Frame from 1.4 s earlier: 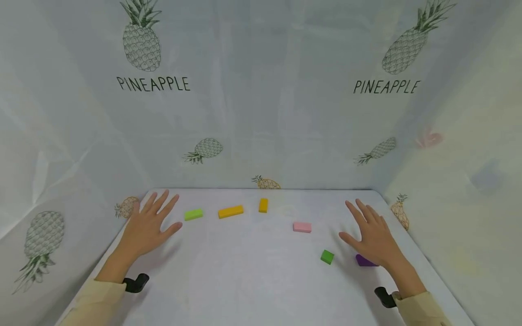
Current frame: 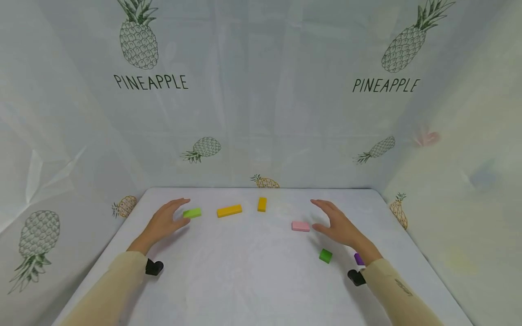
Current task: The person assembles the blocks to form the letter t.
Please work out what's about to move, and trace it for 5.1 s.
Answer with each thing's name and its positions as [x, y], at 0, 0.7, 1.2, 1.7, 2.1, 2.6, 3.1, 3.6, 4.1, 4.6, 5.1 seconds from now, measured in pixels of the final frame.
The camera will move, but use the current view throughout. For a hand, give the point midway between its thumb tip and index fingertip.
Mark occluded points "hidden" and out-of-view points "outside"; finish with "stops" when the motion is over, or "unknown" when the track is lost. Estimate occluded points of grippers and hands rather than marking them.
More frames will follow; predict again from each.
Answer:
right hand: [316, 216] [308, 218] [306, 220] [306, 223] [304, 225] [303, 228] stops

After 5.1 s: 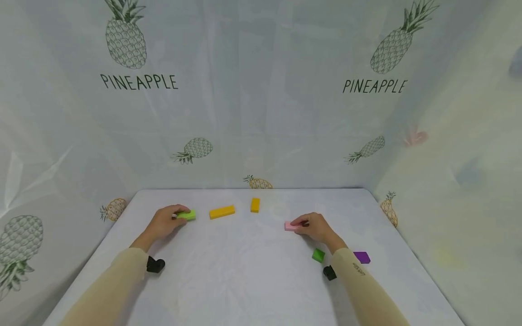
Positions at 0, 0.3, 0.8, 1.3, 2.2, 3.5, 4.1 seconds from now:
light green block: [186, 216] [193, 215] [213, 217] [223, 219] [238, 222] [253, 230] [255, 231]
left hand: [186, 218] [193, 218] [213, 221] [223, 224] [239, 228] [256, 234] [258, 236]

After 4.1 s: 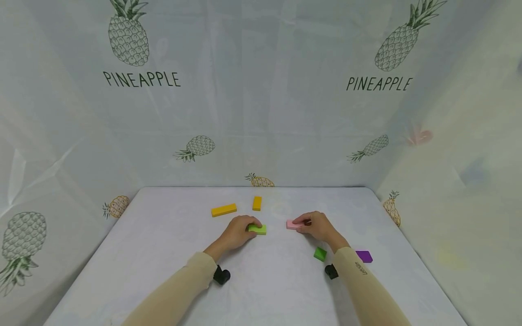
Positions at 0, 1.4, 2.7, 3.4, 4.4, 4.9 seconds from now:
pink block: [294, 225] [295, 224] [287, 227] [280, 229] [275, 229] [275, 230]
right hand: [298, 229] [298, 229] [289, 231] [282, 234] [277, 234] [276, 234]

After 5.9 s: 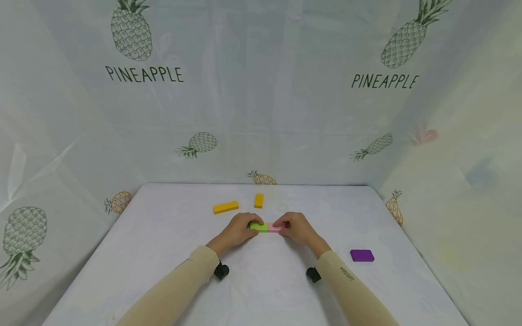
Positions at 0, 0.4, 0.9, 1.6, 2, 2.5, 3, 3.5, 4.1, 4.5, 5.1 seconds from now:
left hand: [261, 232] [262, 231] [261, 231] [262, 231] [262, 220] [259, 205] [259, 203] [261, 204] stops

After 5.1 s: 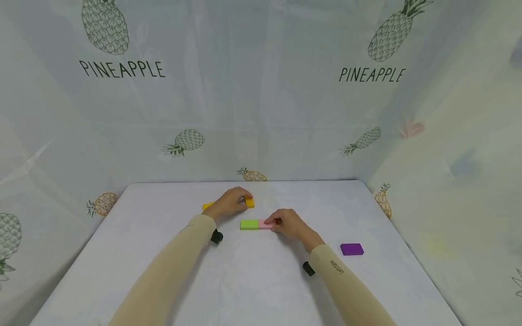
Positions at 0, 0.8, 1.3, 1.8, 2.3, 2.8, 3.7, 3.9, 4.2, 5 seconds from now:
short yellow block: [250, 201] [252, 206] [255, 207] [256, 210] stops
left hand: [250, 204] [253, 210] [256, 211] [258, 213] stops

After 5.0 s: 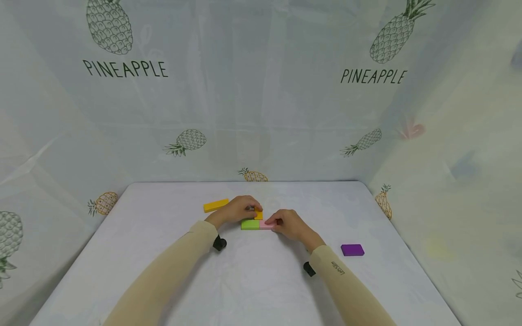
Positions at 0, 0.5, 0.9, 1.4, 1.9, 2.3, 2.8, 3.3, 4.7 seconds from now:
left hand: [260, 215] [260, 215] [261, 216] [260, 215] [260, 215] [259, 211] [246, 204] [230, 203] [220, 207]

